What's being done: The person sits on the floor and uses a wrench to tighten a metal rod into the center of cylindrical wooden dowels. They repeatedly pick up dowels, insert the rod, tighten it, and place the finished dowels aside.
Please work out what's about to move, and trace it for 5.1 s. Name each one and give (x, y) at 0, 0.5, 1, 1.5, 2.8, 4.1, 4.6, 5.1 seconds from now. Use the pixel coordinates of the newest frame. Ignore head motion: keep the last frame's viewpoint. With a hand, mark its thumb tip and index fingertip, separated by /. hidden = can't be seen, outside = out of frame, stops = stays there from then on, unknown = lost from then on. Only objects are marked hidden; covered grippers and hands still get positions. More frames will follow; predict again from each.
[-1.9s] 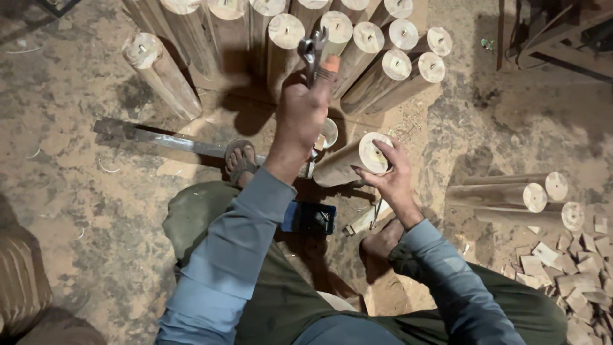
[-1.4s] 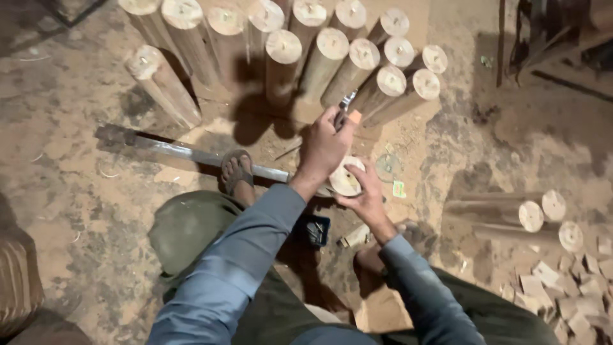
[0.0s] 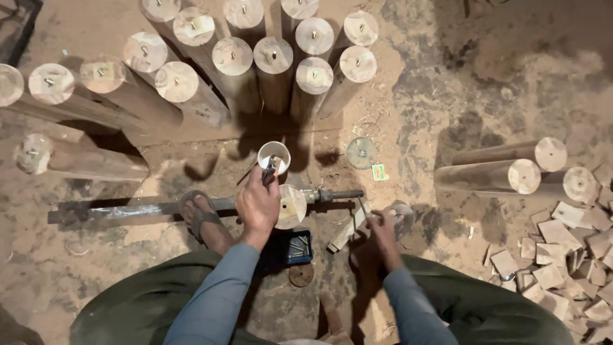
cylindrical wooden dowel: (290, 205) (287, 198) (289, 197) (290, 201) (287, 205) (292, 218) stops
shorter steel wrench: (271, 171) (265, 175) (266, 177) (272, 167) (272, 169) (242, 241) (268, 283) (288, 293)
long steel combination wrench: (267, 179) (262, 183) (262, 184) (269, 175) (260, 186) (256, 265) (285, 300) (300, 322)
small threaded metal rod: hidden hidden hidden hidden hidden hidden (348, 279) (324, 305)
long metal bar clamp: (209, 206) (222, 185) (221, 187) (207, 198) (198, 207) (219, 209) stops
left hand: (272, 175)/(264, 172) (269, 176)/(263, 183) (270, 181)/(264, 184) (277, 177)/(266, 171) (274, 176)/(264, 167) (253, 243)/(260, 236) (271, 273)/(283, 268) (316, 310)/(312, 296)
right hand: (363, 212)/(367, 206) (369, 137)/(372, 135) (355, 130)/(356, 128) (360, 206)/(356, 210) (359, 217)/(353, 221) (295, 246)/(290, 246) (352, 283)/(346, 276) (350, 312)/(337, 309)

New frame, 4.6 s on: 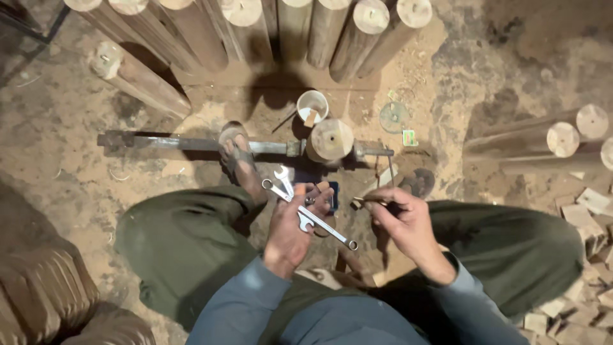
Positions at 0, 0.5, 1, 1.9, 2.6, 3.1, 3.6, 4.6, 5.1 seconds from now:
shorter steel wrench: (295, 198) (315, 204) (318, 204) (320, 208) (314, 205) (311, 201) (294, 192) (305, 193) (309, 203)
long steel combination wrench: (309, 215) (324, 231) (328, 239) (332, 238) (327, 235) (323, 227) (298, 206) (322, 212) (324, 219)
small threaded metal rod: (370, 200) (349, 213) (347, 214) (352, 220) (347, 220) (344, 211) (342, 209) (339, 206) (338, 212)
left hand: (299, 188)/(309, 188) (340, 219)/(336, 210) (325, 210)/(332, 210) (331, 218)/(337, 212) (330, 213)/(331, 213) (332, 208)/(329, 205) (303, 189)/(310, 193) (316, 193)/(320, 187) (328, 200)/(326, 189)
right hand: (373, 205)/(368, 198) (373, 219)/(363, 211) (366, 224)/(363, 216) (369, 228)/(373, 221) (359, 227)/(365, 219) (356, 214)/(350, 213) (316, 249)/(314, 243) (352, 217)/(350, 207) (349, 219)/(346, 206)

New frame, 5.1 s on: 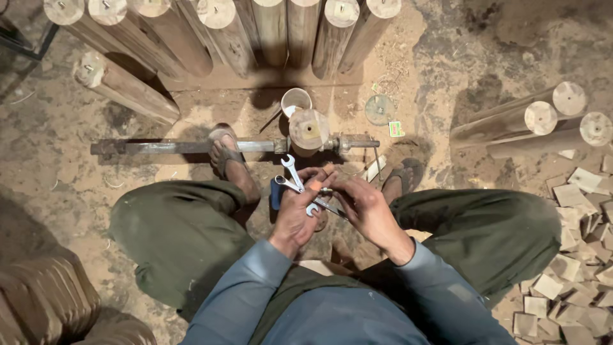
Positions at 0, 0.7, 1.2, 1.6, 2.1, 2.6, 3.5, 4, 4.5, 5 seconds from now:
shorter steel wrench: (301, 185) (294, 184) (294, 185) (293, 181) (283, 170) (282, 169) (307, 183) (307, 185) (306, 183) (300, 184)
long steel combination wrench: (315, 199) (314, 200) (313, 200) (313, 198) (294, 188) (292, 190) (310, 205) (309, 206) (311, 209) (313, 216)
small threaded metal rod: (328, 191) (326, 192) (325, 193) (326, 194) (324, 197) (323, 200) (342, 196) (337, 197) stops
left hand: (318, 181)/(316, 172) (316, 179)/(310, 172) (316, 180)/(308, 173) (313, 180)/(310, 173) (301, 175)/(301, 166) (293, 169)/(303, 175) (335, 201)/(327, 193) (336, 201)/(326, 193) (335, 199)/(327, 193) (327, 194)/(320, 196)
right hand: (338, 196)/(333, 183) (336, 194)/(332, 187) (336, 192)/(335, 194) (329, 197)/(330, 198) (316, 224)/(315, 227) (328, 203)/(328, 205) (348, 205)/(346, 185) (343, 192)/(337, 198) (339, 203)/(340, 187) (336, 203)/(333, 192)

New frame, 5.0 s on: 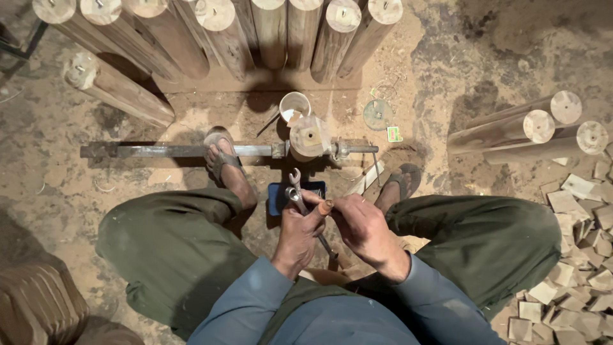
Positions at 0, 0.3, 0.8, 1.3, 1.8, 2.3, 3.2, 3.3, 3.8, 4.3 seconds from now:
shorter steel wrench: (300, 193) (300, 191) (261, 192) (306, 218) (302, 219) (279, 182) (274, 140) (290, 136) (272, 145) (312, 207)
long steel combination wrench: (312, 225) (311, 226) (290, 216) (313, 240) (312, 241) (299, 217) (278, 158) (289, 150) (283, 172) (308, 233)
small threaded metal rod: (330, 204) (337, 158) (346, 94) (286, 111) (301, 108) (299, 103) (313, 131) (317, 136) (309, 138) (309, 138)
left hand: (327, 203)/(320, 204) (329, 207)/(322, 208) (272, 191)/(273, 184) (328, 213)/(330, 209) (325, 212)/(328, 209) (302, 190)/(304, 189) (302, 154)/(291, 141) (311, 148)/(299, 129) (290, 144)/(282, 142) (326, 203)/(322, 211)
right hand: (336, 213)/(334, 202) (334, 215)/(332, 198) (339, 91)/(341, 84) (287, 109)/(285, 105) (298, 101)/(299, 96) (295, 93)/(294, 90) (315, 135)/(309, 123) (316, 138)/(309, 123) (359, 169)/(359, 173) (349, 179)/(359, 186)

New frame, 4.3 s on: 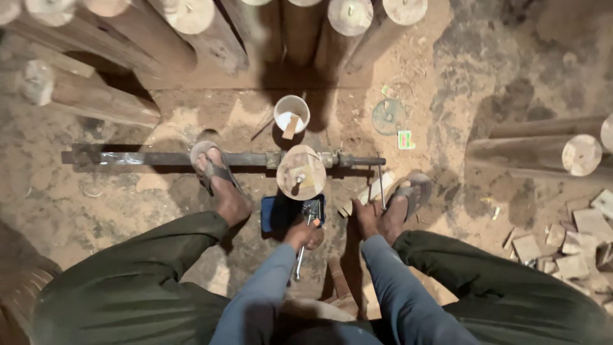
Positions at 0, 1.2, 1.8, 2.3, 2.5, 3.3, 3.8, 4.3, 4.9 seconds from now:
cylindrical wooden dowel: (301, 172) (319, 171) (312, 181) (315, 179) (312, 175) (304, 173) (315, 171) (319, 174) (314, 174)
shorter steel wrench: (308, 222) (300, 237) stops
long steel combination wrench: (303, 247) (289, 259) stops
small threaded metal rod: (300, 178) (318, 163) hidden hidden hidden (310, 173) (316, 165) stops
rectangular wooden block: (369, 194) (417, 263) (323, 206) (332, 186) (319, 192) (329, 178) (371, 194) (366, 198) (317, 178)
left hand: (325, 217)/(320, 223) (316, 177)/(318, 164) (315, 180)/(316, 171) (311, 177)/(311, 162) (314, 181)/(292, 144) (334, 201)/(291, 149) (318, 181)/(312, 165) (318, 178)/(314, 172) (313, 176)/(313, 167)
right hand: (351, 193)/(363, 200) (386, 318)/(385, 294) (347, 258)/(352, 226) (342, 237)/(349, 206) (346, 241)/(344, 208) (348, 219)/(359, 190) (358, 241)/(389, 221) (339, 225)/(348, 206) (332, 225)/(343, 195)

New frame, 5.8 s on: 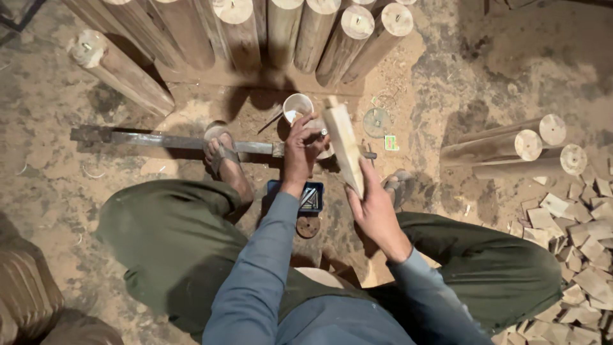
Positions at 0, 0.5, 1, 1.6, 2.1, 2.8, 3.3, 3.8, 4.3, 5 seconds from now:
shorter steel wrench: (306, 199) (306, 199) (306, 199) (306, 199) (311, 202) (309, 211) (318, 175) (313, 174) (318, 175) (319, 177)
long steel combination wrench: (300, 206) (300, 206) (300, 206) (300, 206) (308, 207) (320, 207) (406, 156) (383, 123) (384, 122) (369, 126)
small threaded metal rod: (324, 133) (323, 133) (322, 133) (319, 147) stops
rectangular wooden block: (345, 146) (339, 141) (432, 119) (365, 202) (349, 173) stops
left hand: (324, 143)/(322, 127) (328, 139)/(321, 124) (323, 145)/(314, 122) (307, 150)/(298, 125) (312, 192)/(303, 189) (321, 203)/(316, 208) (319, 184)/(320, 180) (317, 168)/(309, 145) (321, 163)/(314, 141) (320, 160)/(318, 145)
right hand: (347, 189)/(361, 157) (351, 179)/(359, 150) (364, 193)/(386, 163) (359, 221)/(368, 212) (306, 211)/(306, 213) (311, 209)/(315, 210) (389, 170)/(389, 163) (381, 128)/(373, 126) (384, 132)/(369, 135) (344, 143)/(346, 141)

